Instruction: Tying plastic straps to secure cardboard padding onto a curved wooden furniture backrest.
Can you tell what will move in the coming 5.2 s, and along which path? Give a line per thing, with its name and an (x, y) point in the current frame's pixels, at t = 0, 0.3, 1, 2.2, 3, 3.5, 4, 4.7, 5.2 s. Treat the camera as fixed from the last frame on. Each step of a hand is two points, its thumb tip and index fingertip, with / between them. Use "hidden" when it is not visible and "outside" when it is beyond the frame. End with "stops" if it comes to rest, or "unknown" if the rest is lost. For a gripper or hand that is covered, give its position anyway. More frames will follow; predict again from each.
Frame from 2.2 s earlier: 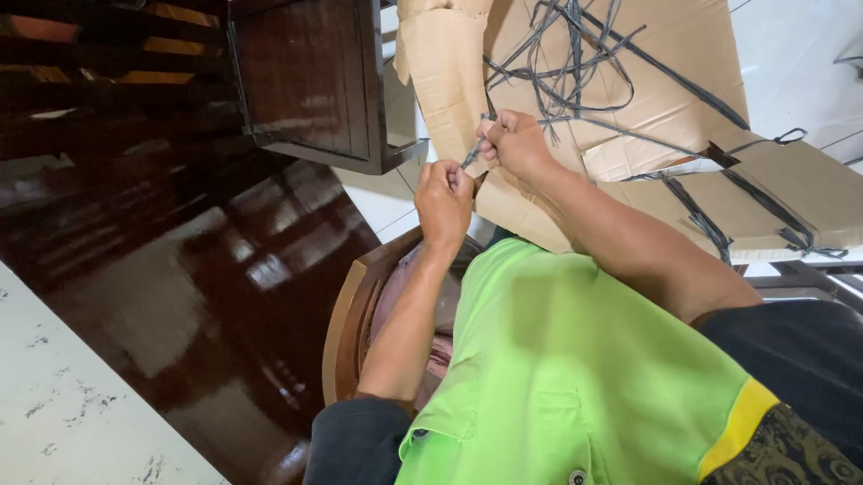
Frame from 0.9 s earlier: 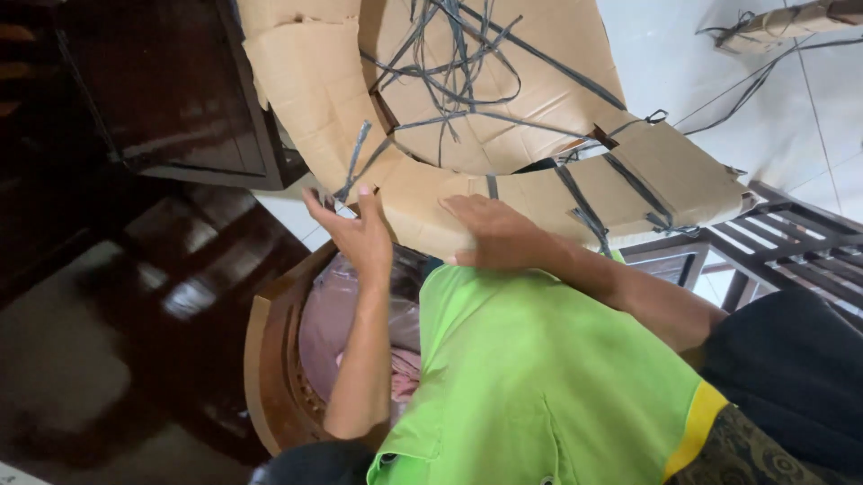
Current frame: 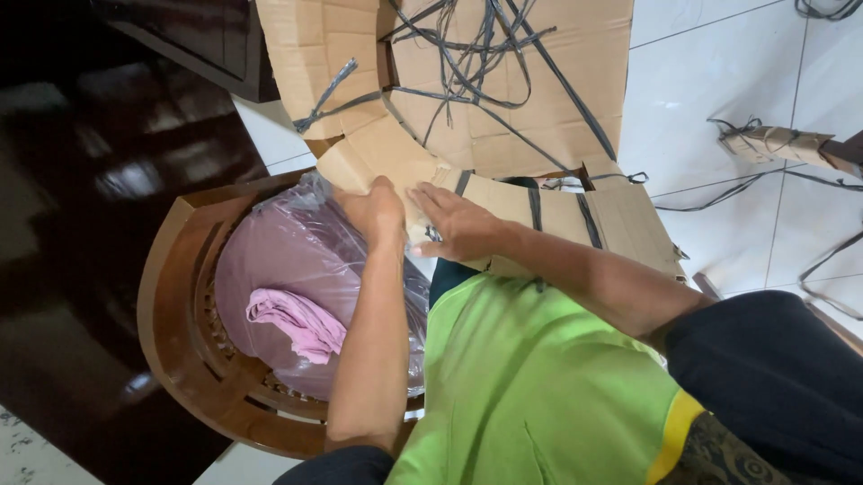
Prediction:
gray plastic strap: hidden (495, 111) (512, 123) (535, 126) (584, 147) (614, 152) (590, 160) (596, 167) (519, 210)
left hand: (391, 177)/(343, 177) (382, 173)/(353, 183) (384, 169)/(354, 180) (521, 191)/(513, 151) (383, 180)/(410, 187) (356, 194)/(386, 202) (301, 209)/(331, 210) (328, 221)/(333, 210) (496, 242)/(490, 228)
right hand: (411, 255)/(408, 194) (484, 135)/(481, 113) (550, 171)/(546, 146) (643, 165)/(633, 151) (833, 91)/(831, 78) outside outside outside (600, 215)/(563, 226)

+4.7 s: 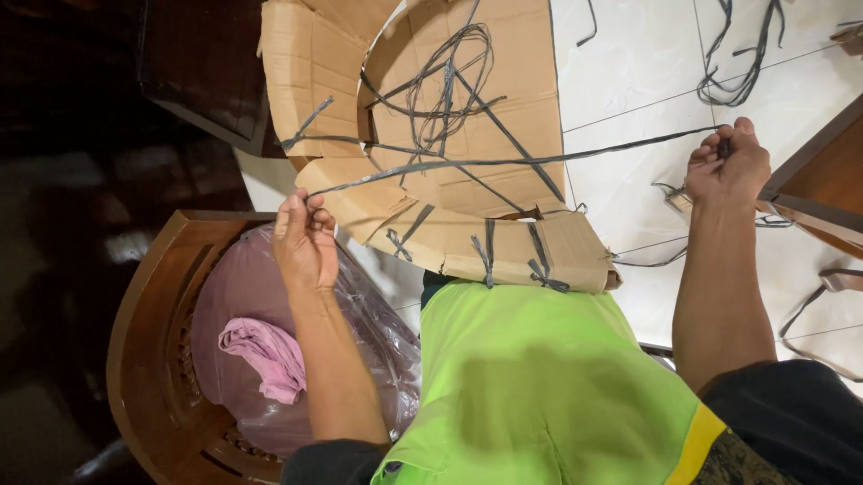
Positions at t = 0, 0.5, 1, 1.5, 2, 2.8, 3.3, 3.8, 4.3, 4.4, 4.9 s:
gray plastic strap: (512, 160) (450, 188) (466, 186) (417, 204) (334, 219) (363, 236) (396, 247) (405, 255) (362, 223) (355, 222) (344, 206)
left hand: (296, 199)/(302, 194) (433, 215)/(429, 206) (443, 228)/(453, 215) (302, 214)/(329, 215) (320, 216)/(333, 212) (320, 226)/(346, 229) (352, 217)/(370, 217) (372, 217)/(386, 221) (329, 218)/(342, 212) (324, 220)/(338, 216) (326, 224)/(340, 239)
right hand: (734, 139)/(739, 124) (511, 185)/(493, 210) (473, 215)/(476, 236) (515, 187)/(512, 197) (490, 138)/(497, 110) (371, 171)/(390, 176) (360, 155)/(379, 187) (369, 163)/(384, 177) (372, 207)/(357, 193) (371, 208)/(357, 194) (364, 199)/(365, 194)

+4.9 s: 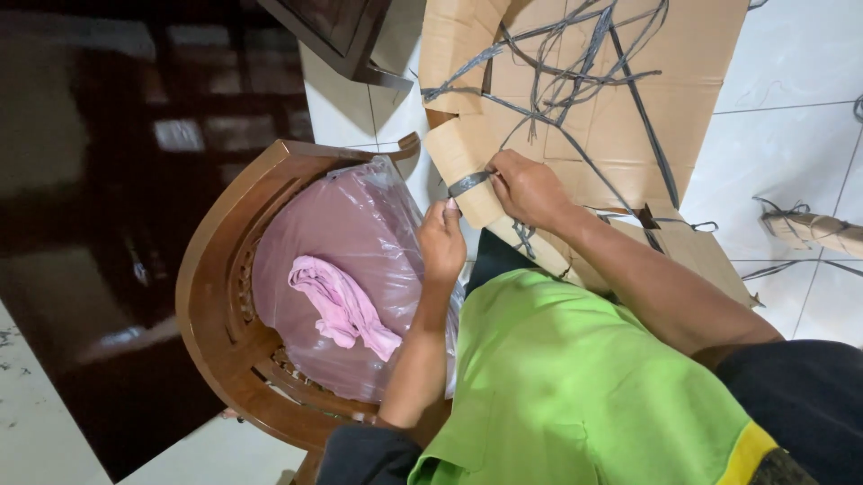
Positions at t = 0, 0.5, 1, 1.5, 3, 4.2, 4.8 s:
gray plastic strap: (468, 182) (492, 147) (478, 171) (467, 189) (467, 187) (478, 185) (481, 184)
left hand: (448, 201)/(455, 218) (449, 208)/(453, 225) (455, 206)/(465, 222) (480, 205)/(471, 195) (458, 188)/(450, 176) (453, 208)/(453, 211) (445, 210)/(447, 216)
right hand: (491, 178)/(491, 171) (500, 169)/(504, 170) (491, 188)/(491, 191) (483, 203)/(482, 203) (477, 192)/(485, 195) (514, 161)/(533, 169) (506, 154)/(517, 175)

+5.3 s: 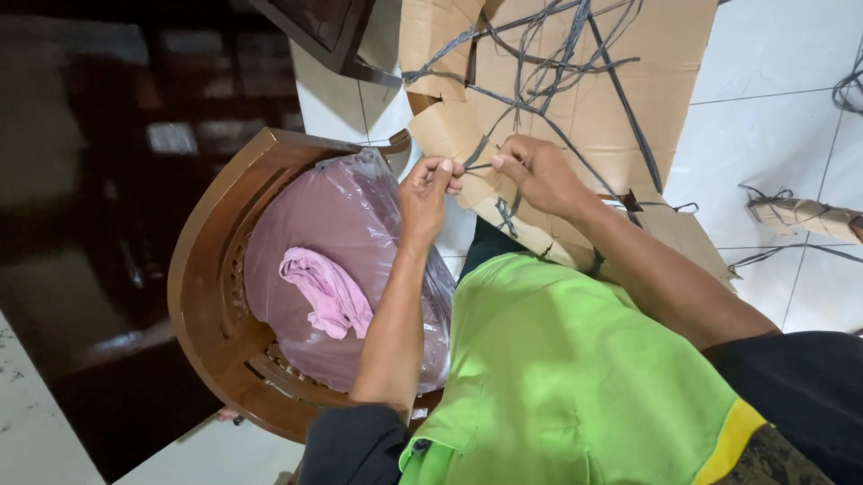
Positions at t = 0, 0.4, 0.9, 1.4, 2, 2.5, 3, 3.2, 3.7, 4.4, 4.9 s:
gray plastic strap: (472, 162) (451, 170) (446, 166) (438, 161) (442, 159) (447, 176) (456, 168) (465, 156) stops
left hand: (446, 161)/(454, 166) (459, 183)/(457, 169) (449, 169)/(451, 168) (434, 168)/(422, 150) (445, 178)/(426, 159) (452, 178)/(448, 174) (445, 185)/(446, 187) (436, 200)/(433, 196) (522, 193)/(482, 179) (577, 290)/(579, 279) unknown
right hand: (496, 158)/(502, 167) (452, 163)/(459, 170) (455, 156)/(455, 163) (449, 167)/(448, 161) (456, 166)/(460, 168) (447, 167)/(458, 170) (469, 144)/(474, 149) (519, 187)/(524, 156) (531, 262)/(541, 210) (628, 227)/(629, 198) (802, 250)/(787, 224)

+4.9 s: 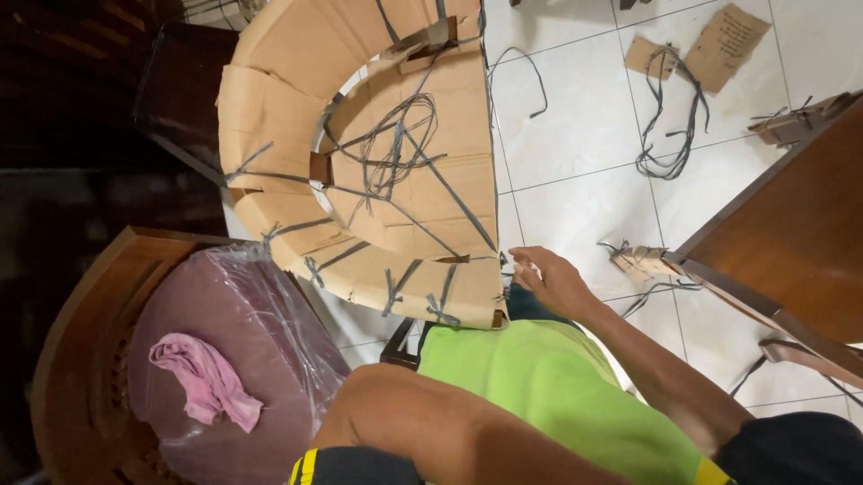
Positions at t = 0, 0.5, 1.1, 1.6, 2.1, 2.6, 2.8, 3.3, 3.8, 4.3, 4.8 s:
gray plastic strap: hidden hidden hidden hidden hidden hidden hidden hidden hidden (425, 184) (355, 167)
right hand: (520, 269)/(511, 252) (556, 278)/(548, 262) (617, 184)/(605, 179) (630, 127)/(616, 128) (632, 74)/(619, 81) outside outside outside (331, 18)/outside (332, 18)/outside (331, 21)/(296, 4)

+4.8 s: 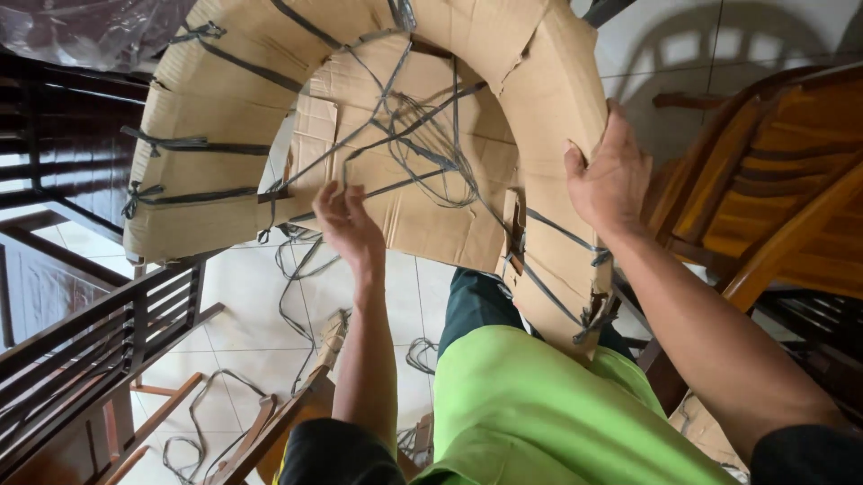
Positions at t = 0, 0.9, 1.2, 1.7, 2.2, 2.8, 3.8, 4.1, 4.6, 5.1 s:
gray plastic strap: (378, 141) (568, 351) (583, 290) (571, 160) (569, 158) (582, 189) (575, 153) (567, 125) (617, 114) (604, 115)
left hand: (351, 192)/(338, 182) (535, 367)/(541, 361) (413, 326)/(411, 319) (415, 232)/(418, 226) (510, 206)/(510, 200) (516, 194)/(514, 191) (518, 152)/(519, 146) (516, 160)/(516, 153) (463, 173)/(457, 153) (551, 129)/(545, 123)
right hand: (571, 147)/(610, 103) (589, 359)/(581, 367) (713, 280)/(707, 294) (736, 124)/(732, 139) (643, 141)/(638, 137) (611, 152)/(603, 151) (633, 130)/(618, 126) (630, 93)/(619, 90) (630, 101)/(624, 107) (584, 120)/(584, 116)

